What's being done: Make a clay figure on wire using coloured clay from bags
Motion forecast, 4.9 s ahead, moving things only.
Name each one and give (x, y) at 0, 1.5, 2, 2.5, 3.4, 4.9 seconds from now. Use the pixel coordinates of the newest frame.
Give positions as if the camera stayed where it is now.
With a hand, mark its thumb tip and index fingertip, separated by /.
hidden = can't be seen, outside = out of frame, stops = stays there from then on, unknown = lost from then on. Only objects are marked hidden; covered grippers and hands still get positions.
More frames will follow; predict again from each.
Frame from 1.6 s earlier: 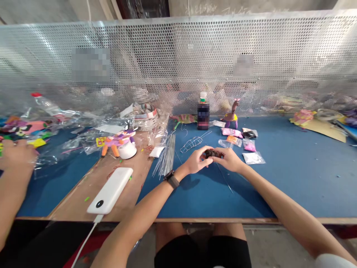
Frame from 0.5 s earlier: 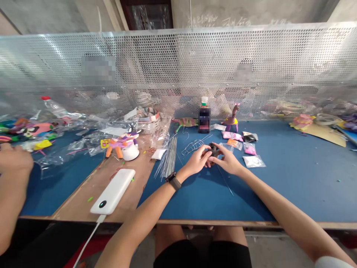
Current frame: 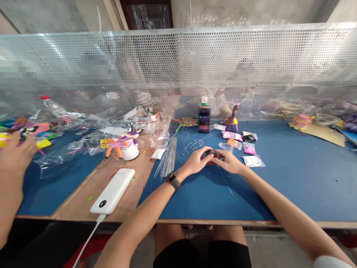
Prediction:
right hand: (211, 159)/(211, 159) (212, 157)/(213, 153) (210, 161)/(211, 155) (213, 153)/(211, 152) (212, 155)/(211, 150) (216, 151)/(216, 153)

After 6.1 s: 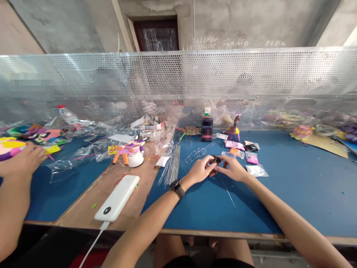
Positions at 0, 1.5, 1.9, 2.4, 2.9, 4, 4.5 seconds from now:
right hand: (215, 167)/(214, 161) (216, 163)/(215, 162) (217, 163)/(217, 163) (216, 164)/(216, 165) stops

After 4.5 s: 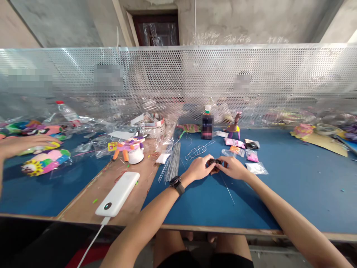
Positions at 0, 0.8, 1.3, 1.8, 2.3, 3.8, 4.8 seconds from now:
dark brown clay lump: (215, 162) (215, 160) (214, 155) (212, 157) (216, 161) (220, 159) (219, 161)
left hand: (215, 164)/(214, 162) (215, 162)/(215, 160) (210, 152)/(208, 153) (216, 160)/(215, 156) (220, 160)/(216, 165) (218, 156)/(215, 165) (219, 157)/(215, 167)
right hand: (216, 164)/(217, 165) (217, 162)/(216, 162) (220, 157)/(219, 159) (215, 166)/(213, 150) (215, 165)/(211, 159) (219, 162)/(216, 161) (216, 163)/(215, 158)

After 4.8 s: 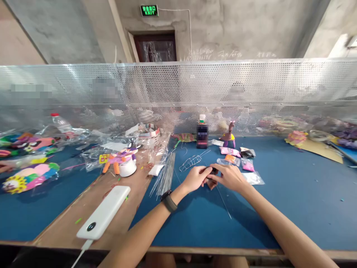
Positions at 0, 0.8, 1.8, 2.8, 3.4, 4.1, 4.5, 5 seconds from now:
dark brown clay lump: (214, 172) (215, 173) (209, 172) (214, 174) (203, 164) (212, 171) (211, 165) (212, 170)
left hand: (213, 168)/(210, 178) (212, 168)/(218, 175) (218, 174)/(217, 169) (214, 169)/(214, 174) (204, 163)/(205, 162) (215, 174)/(214, 170) (207, 164)/(208, 165) (206, 162)/(214, 169)
right hand: (210, 174)/(210, 168) (212, 178)/(207, 166) (213, 178)/(207, 160) (212, 176)/(207, 166) (211, 174)/(208, 161) (211, 175)/(209, 162) (215, 168)/(214, 165) (208, 175)/(208, 163)

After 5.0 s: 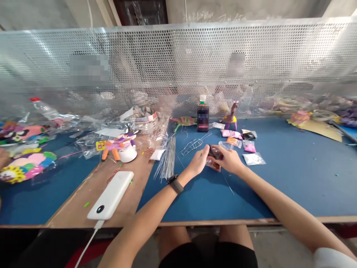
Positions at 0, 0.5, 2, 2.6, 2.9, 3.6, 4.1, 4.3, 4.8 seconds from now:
dark brown clay lump: (215, 153) (213, 151) (212, 150) (206, 149) (206, 150) (207, 152) (207, 154) (210, 150) (213, 155)
left hand: (209, 145)/(216, 152) (211, 149)/(212, 153) (210, 149)/(212, 153) (211, 149)/(209, 150) (211, 160)/(208, 159) (208, 158)/(206, 159) (206, 157)/(206, 156) (209, 157)/(212, 148) (213, 163)/(221, 151)
right hand: (211, 157)/(210, 146) (220, 150)/(215, 149) (214, 152)/(213, 148) (214, 158)/(210, 145) (206, 163)/(203, 162) (205, 162)/(205, 163) (204, 159)/(206, 160) (202, 166)/(203, 163) (203, 164)/(212, 173)

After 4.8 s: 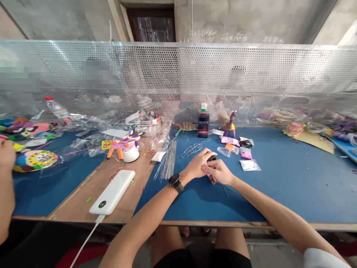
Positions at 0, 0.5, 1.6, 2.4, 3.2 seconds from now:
left hand: (211, 167)/(219, 156) (209, 163)/(215, 156) (210, 157)/(214, 156) (205, 152)/(208, 155) (212, 156)/(211, 153)
right hand: (201, 167)/(209, 176) (200, 169)/(208, 171) (210, 173)/(202, 156) (209, 173)/(202, 153) (215, 150)/(212, 163)

